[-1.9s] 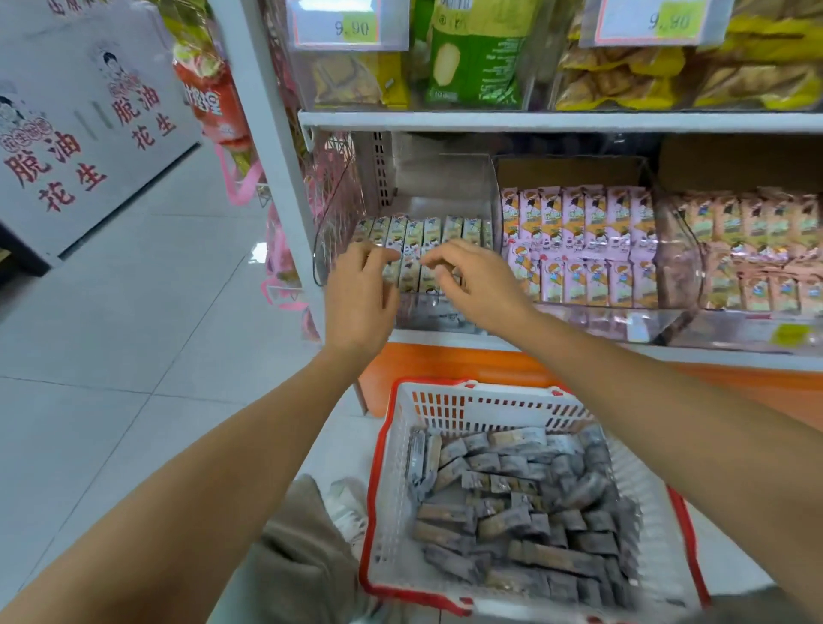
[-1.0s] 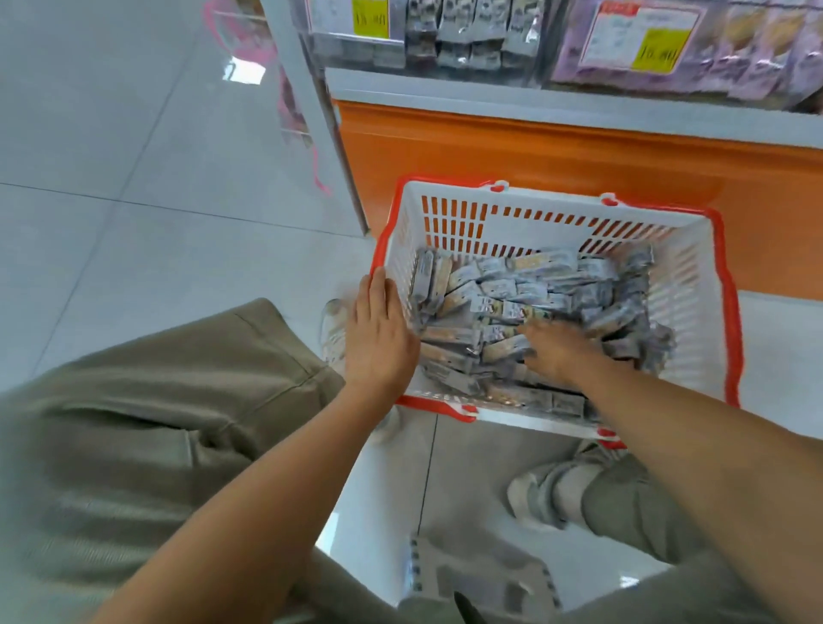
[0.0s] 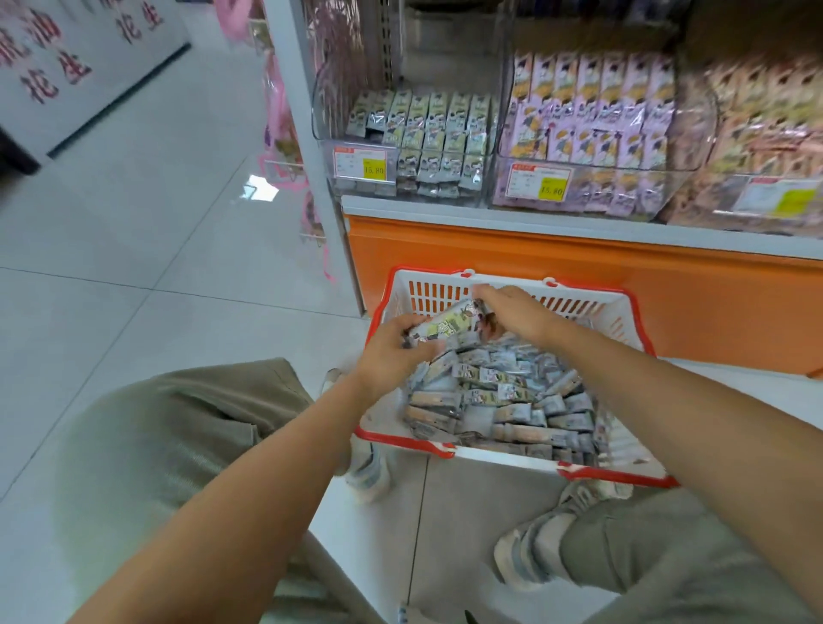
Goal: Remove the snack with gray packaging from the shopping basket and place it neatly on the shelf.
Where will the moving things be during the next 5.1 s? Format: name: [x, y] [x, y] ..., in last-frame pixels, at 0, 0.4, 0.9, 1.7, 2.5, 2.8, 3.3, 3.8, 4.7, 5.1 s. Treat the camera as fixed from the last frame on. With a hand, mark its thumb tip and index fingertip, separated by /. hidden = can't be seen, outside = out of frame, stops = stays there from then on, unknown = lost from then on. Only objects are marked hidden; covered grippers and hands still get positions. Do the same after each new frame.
gray-green snack packet: [445, 324] [413, 220] [383, 111] [347, 142] [350, 135] stops
gray-green snack packet: [478, 374] [478, 374] [478, 374] [478, 374] [478, 374] [478, 374] [461, 374] [438, 314] [394, 166] [382, 111]
left hand: [444, 343]/[439, 329] [411, 231]/[405, 224] [340, 160]/[312, 110] [345, 199]/[317, 129] [396, 329]/[376, 287] [395, 363]/[373, 321] [398, 362]/[375, 322] [431, 348]/[411, 312] [359, 152]/[368, 169] [358, 160]/[347, 118]
right hand: [468, 287]/[473, 323] [433, 222]/[413, 183] [384, 108]/[402, 98] [348, 126]/[362, 140] [453, 296]/[442, 296] [468, 370]/[466, 355] [467, 378]/[467, 356] [443, 296]/[449, 292] [394, 188]/[388, 154] [377, 109]/[393, 93]

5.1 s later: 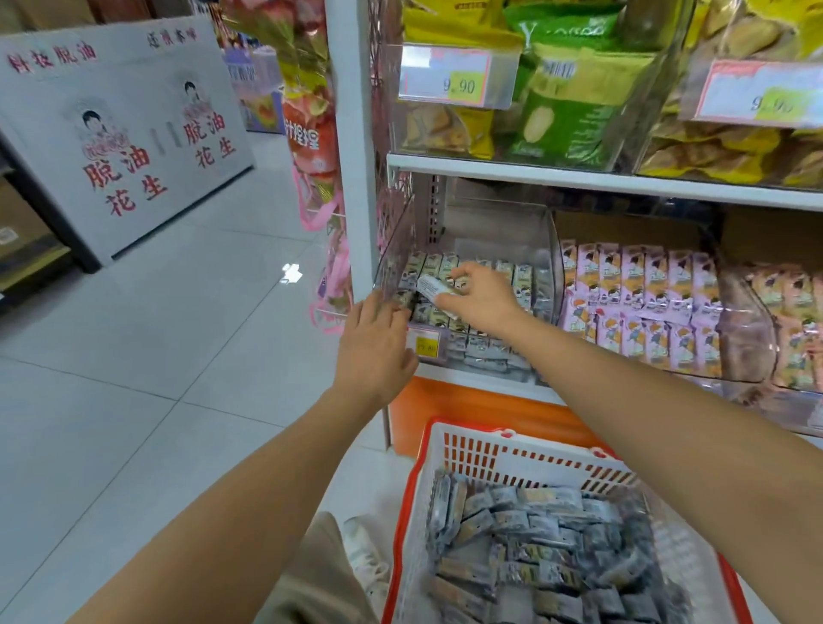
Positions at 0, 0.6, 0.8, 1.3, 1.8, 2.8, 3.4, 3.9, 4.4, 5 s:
gray-green snack packet: [436, 291] [419, 302] stops
gray-green snack packet: hidden hidden hidden hidden hidden [560, 493] [566, 508] [557, 490] [550, 401] [511, 292]
left hand: [414, 344]/[405, 302] [388, 344]/[396, 311] [392, 349]/[401, 306] [393, 351]/[401, 307] [460, 497]/[466, 467] [561, 535]/[567, 508] [565, 515]/[558, 501] [543, 482]/[530, 460] [546, 451]/[531, 404] [509, 306]/[483, 316]
right hand: [434, 295]/[448, 276] [420, 292]/[432, 315] [424, 295]/[423, 293] [443, 291]/[430, 293] [539, 450]/[529, 448] [602, 568]/[615, 530] [599, 511]/[588, 501] [576, 524]/[566, 481] [553, 377]/[557, 344] [556, 312]/[564, 271]

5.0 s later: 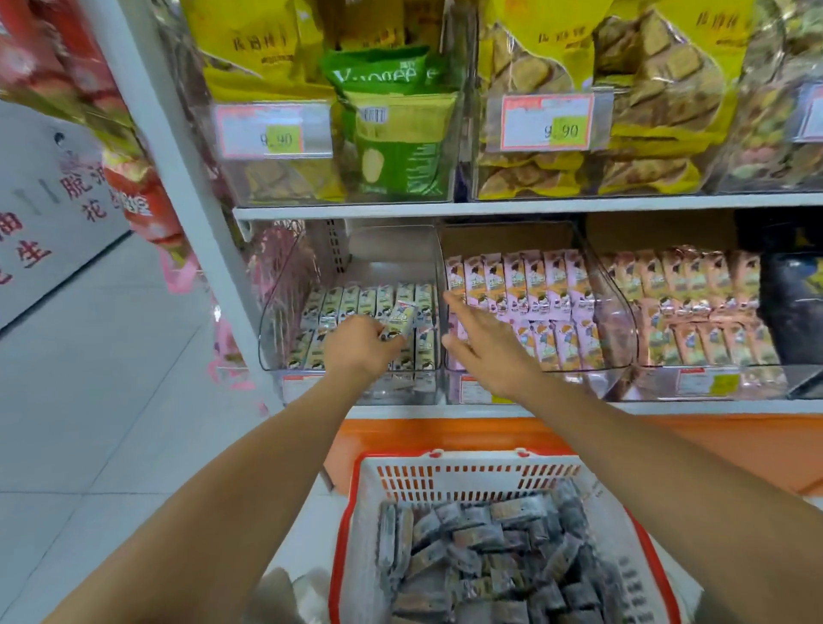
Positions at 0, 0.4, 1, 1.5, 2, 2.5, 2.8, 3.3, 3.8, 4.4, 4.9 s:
gray-green snack packet: [399, 322] [425, 344] stops
gray-green snack packet: [562, 556] [562, 556] [562, 556] [562, 556] [567, 550] [577, 543] [545, 540] [463, 565] [433, 449] [387, 317] [410, 286]
left hand: [402, 335]/[374, 352] [409, 336]/[407, 364] [445, 413]/[452, 398] [555, 589]/[552, 580] [581, 581]/[577, 565] [568, 526]/[564, 529] [535, 509]/[546, 519] [488, 543]/[507, 543] [416, 463]/[430, 454] [384, 311]/[377, 327] [407, 277]/[401, 290]
right hand: [444, 334]/[447, 291] [454, 334]/[452, 293] [543, 404]/[524, 371] [624, 562]/[625, 515] [620, 572]/[617, 529] [619, 574]/[618, 530] [623, 573]/[620, 527] [520, 540]/[493, 472] [441, 480]/[465, 451] [449, 316]/[452, 284] [458, 296]/[457, 267]

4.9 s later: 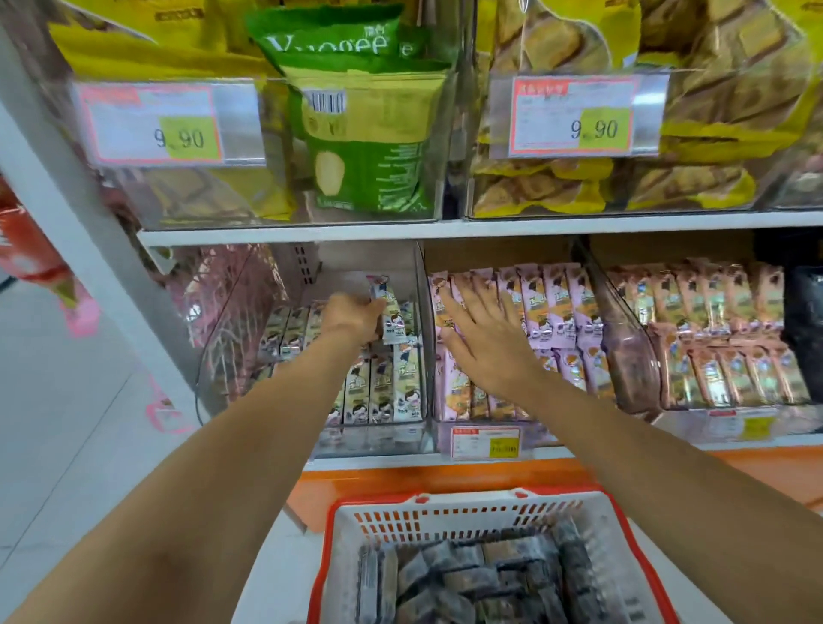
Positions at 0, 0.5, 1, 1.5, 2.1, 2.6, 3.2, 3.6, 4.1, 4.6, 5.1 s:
gray-green snack packet: [387, 309] [403, 309] [402, 319] stops
gray-green snack packet: hidden hidden hidden hidden hidden outside [549, 588] [515, 596] [365, 475] [359, 345] [382, 320]
left hand: [384, 297]/[377, 314] [392, 311]/[393, 308] [387, 323]/[395, 299] [390, 365]/[406, 350] outside outside [541, 582]/[548, 578] [484, 591]/[482, 607] [356, 517]/[361, 525] [358, 355]/[353, 361] [378, 327]/[381, 340]
right hand: [445, 325]/[443, 286] [450, 326]/[445, 287] [451, 328]/[445, 289] [490, 344]/[472, 311] outside/[622, 564] outside/[612, 589] [563, 623]/[564, 560] [537, 599]/[524, 561] [453, 459]/[434, 400] [432, 334]/[439, 298] [440, 339]/[437, 307]

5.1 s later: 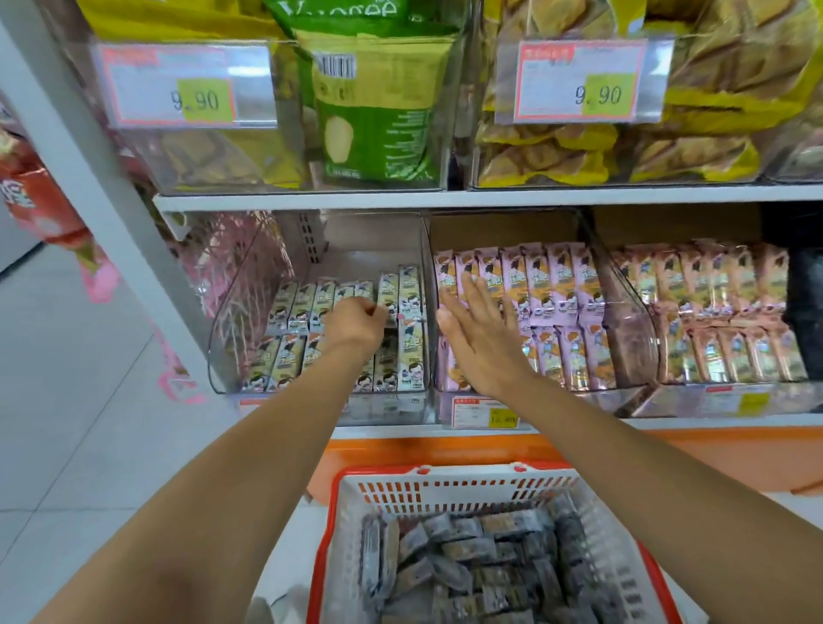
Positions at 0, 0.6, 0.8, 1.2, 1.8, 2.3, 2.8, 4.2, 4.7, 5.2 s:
gray-green snack packet: hidden hidden hidden hidden [581, 613] [539, 585] [488, 526] [385, 352] stops
left hand: [383, 303]/[386, 316] [365, 329]/[373, 306] [383, 398]/[395, 378] [526, 592]/[537, 582] [587, 606]/[584, 600] [540, 594]/[528, 569] [477, 574]/[474, 530] [384, 363]/[375, 330] [398, 399]/[395, 366] [518, 574]/[517, 554]
right hand: [443, 312]/[441, 283] [464, 311]/[449, 286] [517, 376]/[497, 346] [624, 556]/[617, 507] [625, 588]/[631, 536] [621, 589]/[624, 536] [576, 516]/[562, 467] [459, 350]/[459, 307] [480, 358]/[467, 317] [623, 546]/[606, 501]

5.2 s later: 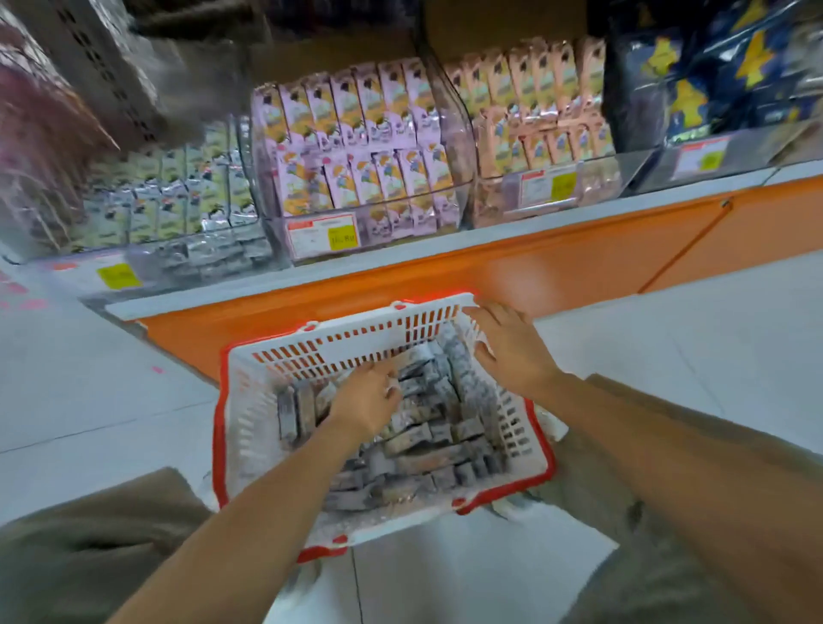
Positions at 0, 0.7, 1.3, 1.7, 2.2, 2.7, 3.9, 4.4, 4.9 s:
gray-green snack packet: hidden [422, 353] [392, 372] [338, 329] [131, 190] [168, 166] [190, 149] [190, 149] hidden
left hand: [396, 381]/[398, 370] [428, 354]/[416, 353] [400, 380]/[400, 386] [341, 368]/[340, 350] [150, 213]/[141, 219] [169, 156]/[154, 167] [187, 180]/[194, 166] [394, 365]/[394, 353] [432, 362]/[423, 340]
right hand: [478, 338]/[465, 308] [467, 356]/[480, 311] [467, 356]/[479, 310] [418, 319]/[400, 278] [301, 217]/[272, 161] [278, 140]/[268, 96] [324, 154]/[303, 156] [471, 333]/[466, 297] [480, 354]/[488, 314]

